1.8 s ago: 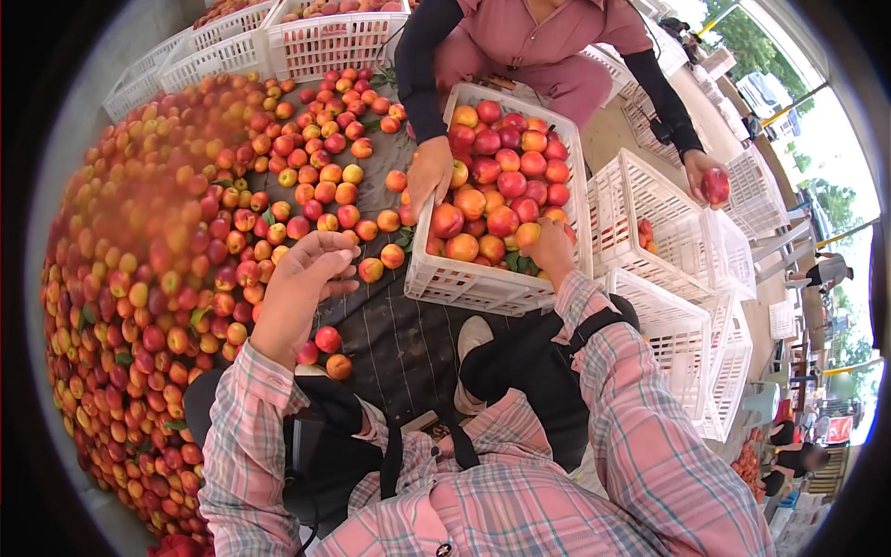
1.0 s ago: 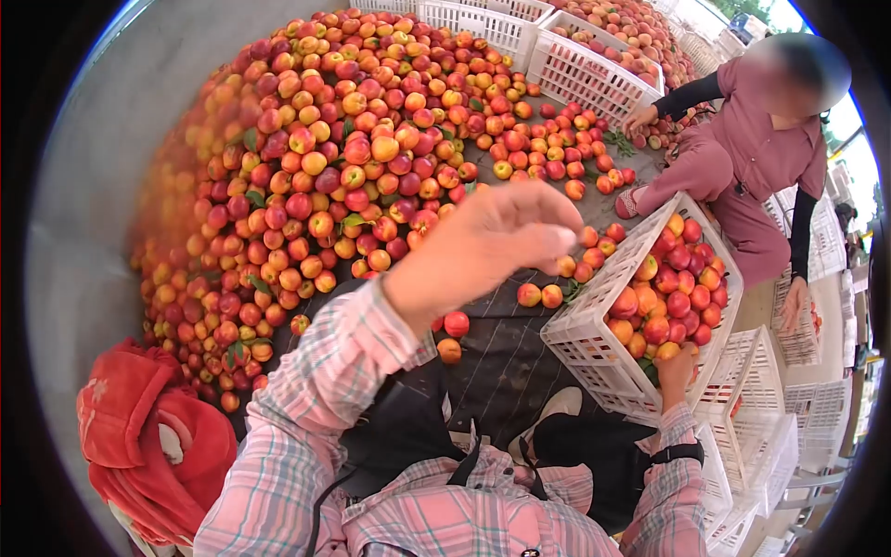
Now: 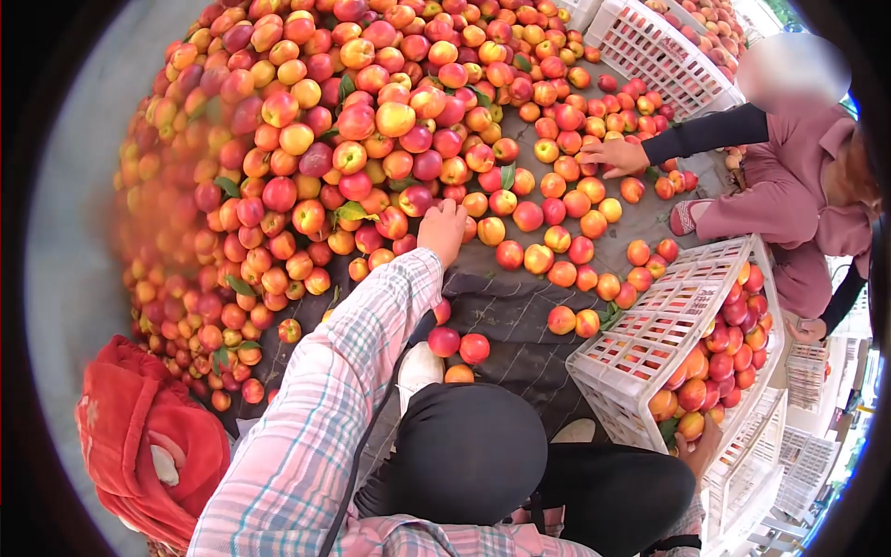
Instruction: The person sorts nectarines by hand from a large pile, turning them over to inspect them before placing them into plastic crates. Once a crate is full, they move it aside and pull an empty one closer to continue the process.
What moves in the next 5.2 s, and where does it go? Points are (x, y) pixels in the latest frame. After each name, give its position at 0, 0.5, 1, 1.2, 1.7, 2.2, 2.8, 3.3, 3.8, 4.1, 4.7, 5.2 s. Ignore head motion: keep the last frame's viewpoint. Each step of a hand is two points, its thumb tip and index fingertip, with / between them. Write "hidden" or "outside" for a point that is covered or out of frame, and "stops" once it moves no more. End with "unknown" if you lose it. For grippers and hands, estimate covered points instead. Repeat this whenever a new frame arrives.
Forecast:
red nectarine: hidden hidden (458, 252) (601, 331) (699, 445) (674, 435) (677, 435) (670, 428) (671, 427) (676, 435) hidden hidden
left hand: (451, 232)/(455, 214) (424, 243)/(441, 205) (457, 276)/(461, 234) (572, 367)/(619, 320) (693, 477)/(693, 431) (667, 440)/(676, 426) (674, 435)/(686, 424) (663, 435)/(679, 416) (664, 432)/(681, 413) (670, 437)/(689, 423) (659, 449)/(671, 418) (663, 441)/(676, 417)
right hand: (678, 438)/(706, 416) (678, 433)/(707, 413) (685, 433)/(715, 419) (685, 433)/(712, 420) (691, 429)/(712, 419) (697, 429)/(715, 419) (682, 460)/(686, 457) (659, 448)/(668, 442) (664, 449)/(670, 438) (668, 457)/(688, 442) (671, 464)/(705, 441) (680, 472)/(700, 455)

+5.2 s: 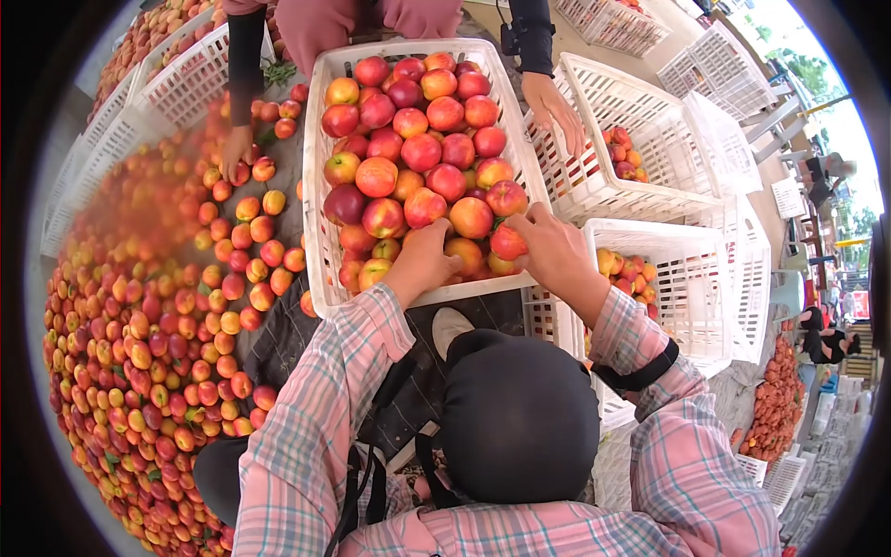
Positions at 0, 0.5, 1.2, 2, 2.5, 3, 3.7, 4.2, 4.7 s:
left hand: (462, 267)/(449, 235) (460, 261)/(443, 221) (459, 259)/(444, 219) (454, 257)/(448, 228) (458, 263)/(462, 248) (456, 267)/(463, 251) (446, 269)/(455, 233) (108, 325)/(110, 302) (258, 489)/(256, 483)
right hand: (520, 260)/(513, 225) (524, 213)/(512, 179) (516, 213)/(507, 180) (517, 226)/(510, 190) (518, 252)/(511, 226) (522, 249)/(515, 225) (485, 270)/(479, 265) (490, 265)/(487, 259) (487, 260)/(459, 267)

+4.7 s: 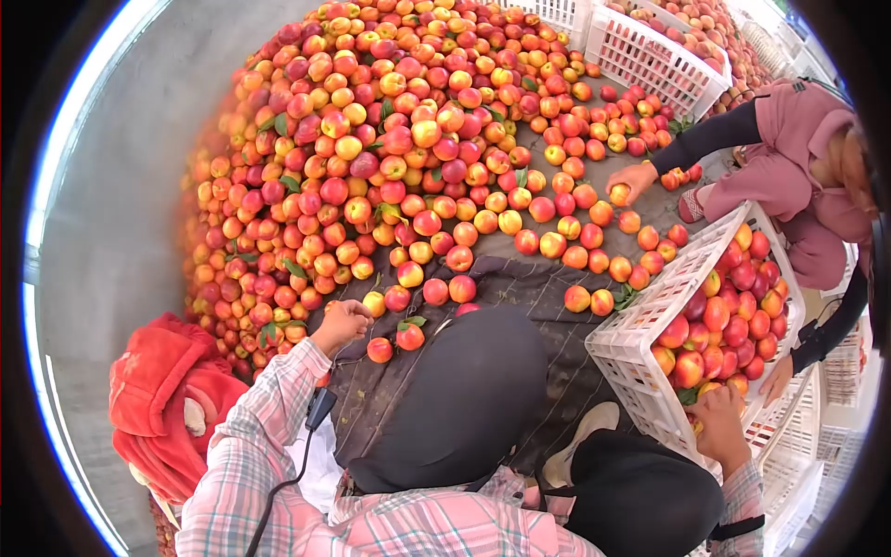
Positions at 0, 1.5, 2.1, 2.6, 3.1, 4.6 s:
red-orange nectarine: hidden hidden hidden (589, 198) (692, 360) (416, 223)
left hand: (366, 320)/(369, 314) (454, 132)/(466, 114) (457, 136)/(475, 112) (581, 214)/(597, 175) (678, 384)/(707, 342) (426, 226)/(422, 194)
right hand: (703, 426)/(691, 412) (702, 437)/(699, 423) (705, 437)/(703, 420) (704, 437)/(703, 425) (704, 437)/(705, 430) (732, 438)/(744, 431)

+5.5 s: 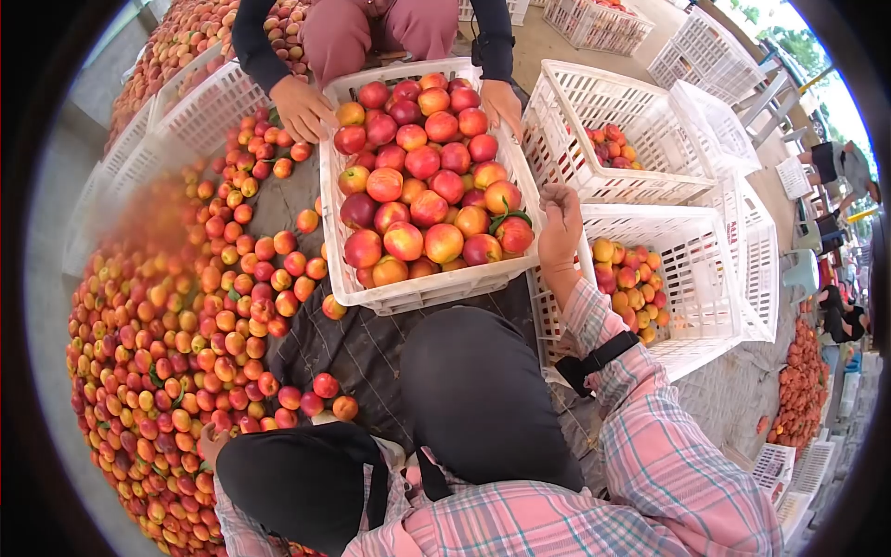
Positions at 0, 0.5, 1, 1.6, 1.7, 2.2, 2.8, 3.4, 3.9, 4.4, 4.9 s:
left hand: (215, 424)/(208, 418) (183, 362)/(181, 347) (391, 260)/(400, 241) (482, 230)/(470, 210) (483, 232)/(469, 213) (481, 229)/(468, 201) (477, 228)/(477, 206) (477, 250)/(483, 226) (466, 249)/(479, 228) (460, 260)/(475, 231) (465, 268)/(479, 240)
right hand: (548, 201)/(547, 189) (521, 239)/(519, 219) (524, 250)/(519, 220) (524, 251)/(519, 218) (523, 251)/(517, 220) (524, 248)/(513, 218) (525, 250)/(503, 219) (517, 246)/(501, 211) (522, 247)/(507, 212) stops

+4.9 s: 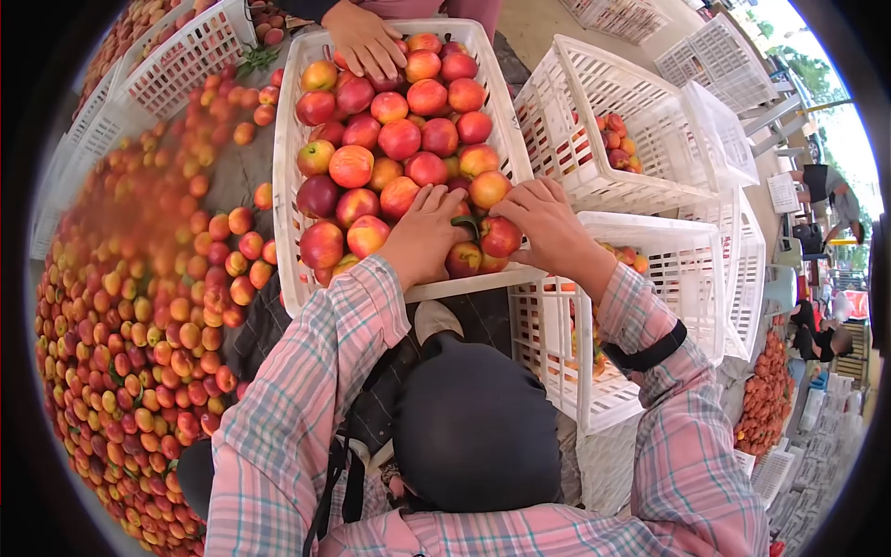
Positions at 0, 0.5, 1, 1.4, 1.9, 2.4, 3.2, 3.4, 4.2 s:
red and yellow nectarine: (500, 235) (501, 234) (584, 207) (674, 164) hidden hidden hidden hidden hidden
yellow-orange nectarine: (489, 189) (489, 189) (489, 189) (489, 189) (490, 201) (493, 213) (451, 218) stops
left hand: (444, 271)/(463, 238) (445, 273)/(463, 234) (445, 271)/(464, 233) (449, 267)/(469, 229) (466, 272)/(468, 230) (470, 270)/(469, 227) (122, 348)/(114, 307) (125, 458)/(114, 444) (160, 501)/(165, 488)
right hand: (516, 253)/(497, 213) (518, 251)/(499, 212) (618, 200)/(569, 188) (670, 162)/(638, 156) (500, 216)/(486, 179) (500, 234)/(496, 193) (486, 218)/(484, 169) (497, 213)/(500, 165) (566, 307)/(573, 284)

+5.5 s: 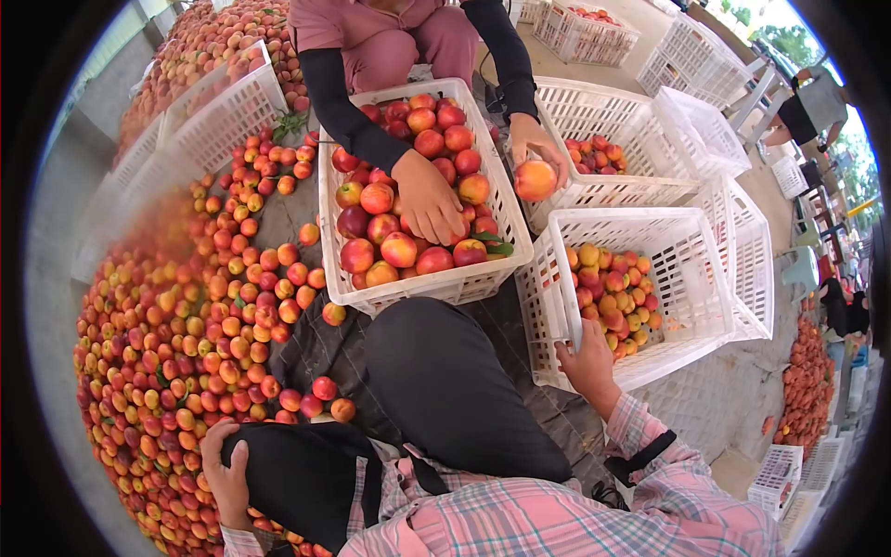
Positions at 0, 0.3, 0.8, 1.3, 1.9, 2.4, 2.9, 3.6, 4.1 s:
left hand: (241, 447)/(232, 432) (238, 447)/(231, 431) (233, 449)/(227, 436) (234, 449)/(228, 436) (236, 449)/(228, 434) (339, 382)/(349, 355) (431, 302)/(440, 272) (448, 289)/(436, 284) (446, 300)/(439, 297)
right hand: (561, 347)/(576, 320) (531, 253)/(530, 230) (555, 282)/(560, 272) (555, 339)/(578, 307) (555, 340)/(576, 311) (564, 366)/(583, 355) (563, 367)/(583, 357) (563, 360)/(581, 354) (571, 371)/(576, 368)

